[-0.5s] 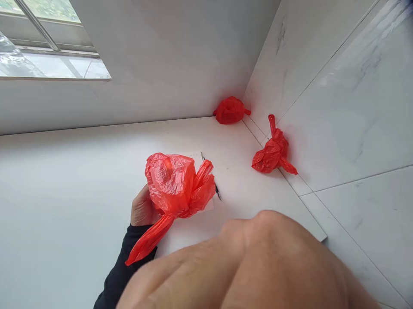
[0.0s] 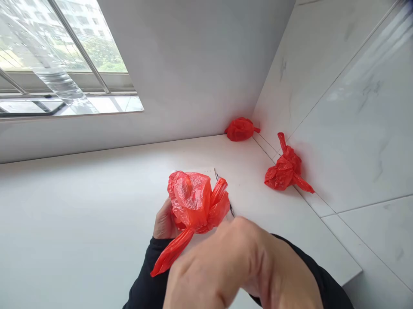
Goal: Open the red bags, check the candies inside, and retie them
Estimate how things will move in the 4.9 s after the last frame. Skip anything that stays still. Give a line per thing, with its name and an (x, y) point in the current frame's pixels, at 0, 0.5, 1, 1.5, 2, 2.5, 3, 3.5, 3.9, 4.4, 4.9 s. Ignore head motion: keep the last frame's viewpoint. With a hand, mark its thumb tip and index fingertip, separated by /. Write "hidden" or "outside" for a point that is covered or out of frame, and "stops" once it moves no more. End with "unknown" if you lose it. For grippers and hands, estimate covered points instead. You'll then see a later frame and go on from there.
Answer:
red plastic bag: (195, 202) (186, 204) (191, 215) (195, 196) (194, 199) (188, 197) (184, 197) (185, 196) (182, 197) (176, 194) (184, 199)
left hand: (178, 194)/(184, 195) (177, 195)/(183, 191) (186, 199)/(185, 186) (188, 196)/(190, 184) (193, 201)/(187, 182) (191, 197)/(192, 189) (193, 200)/(191, 189) (192, 199)/(191, 187) (189, 205)/(189, 189) (187, 204)/(181, 182) (179, 192)/(186, 180)

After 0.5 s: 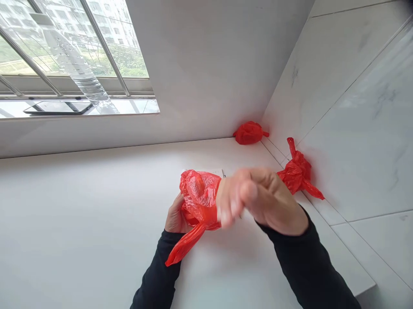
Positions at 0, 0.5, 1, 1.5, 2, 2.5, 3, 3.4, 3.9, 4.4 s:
red plastic bag: (201, 199) (209, 206) (213, 190) (212, 193) (209, 190) (206, 189) (205, 189) (202, 189) (197, 186) (205, 191)
left hand: (189, 193)/(193, 189) (197, 196)/(196, 185) (200, 194)/(201, 183) (204, 200)/(198, 182) (202, 195)/(202, 188) (204, 198)/(202, 188) (202, 197)/(201, 186) (199, 202)/(200, 188) (198, 202)/(192, 181) (191, 190)/(197, 179)

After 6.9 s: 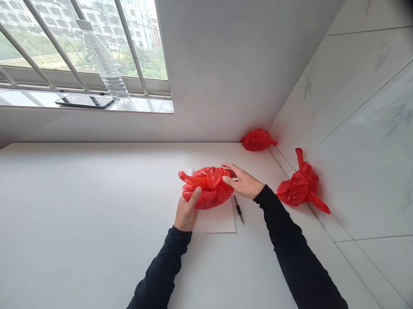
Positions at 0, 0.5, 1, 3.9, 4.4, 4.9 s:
left hand: (200, 187)/(202, 178) (206, 194)/(206, 198) (190, 187)/(188, 191) unknown
right hand: (223, 177)/(219, 165) (234, 183)/(226, 168) (240, 179)/(236, 179) (228, 186)/(221, 180) unknown

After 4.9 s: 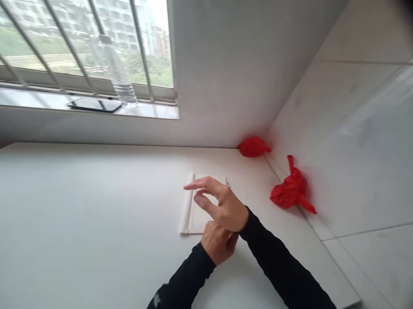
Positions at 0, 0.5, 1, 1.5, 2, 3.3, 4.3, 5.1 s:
red plastic bag of candies: (253, 147) (252, 144) (244, 153) (216, 227) (218, 225) (219, 181) (215, 188) (217, 188)
left hand: (246, 227)/(241, 222) (226, 210)/(232, 195) (211, 192)/(217, 186) (201, 190)/(206, 180) (199, 188)/(208, 180) (214, 185)/(202, 165) (201, 165)/(201, 158) (204, 163)/(201, 153)
right hand: (202, 200)/(190, 191) (253, 145)/(256, 142) (254, 146)/(252, 138) (239, 183)/(231, 183) (225, 191)/(223, 193) (240, 170)/(234, 171) (239, 168)/(238, 163) (249, 178)/(252, 176)

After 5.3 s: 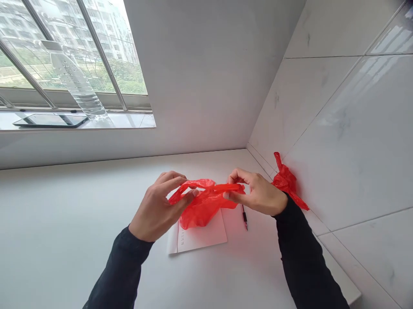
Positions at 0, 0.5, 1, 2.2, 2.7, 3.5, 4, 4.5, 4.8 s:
red plastic bag of candies: (203, 205) (201, 197) (194, 208) (206, 208) (201, 210) (201, 213) (200, 211) stops
left hand: (194, 191)/(193, 185) (156, 166)/(162, 166) (166, 188)/(177, 175) (195, 199)/(183, 219) unknown
right hand: (228, 193)/(234, 189) (253, 164)/(268, 144) (215, 203)/(213, 210) unknown

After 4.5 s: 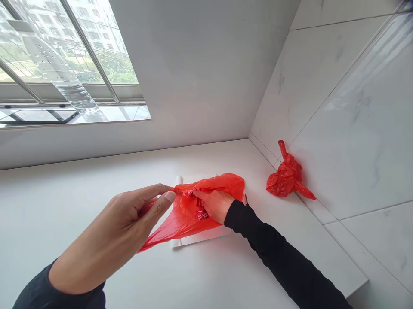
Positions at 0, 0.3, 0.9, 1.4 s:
left hand: (181, 196)/(172, 210) (180, 196)/(172, 209) (177, 197)/(170, 208) (180, 195)/(176, 202)
right hand: (204, 205)/(194, 193) (203, 203)/(194, 194) (211, 215)/(202, 220) (212, 198)/(205, 191)

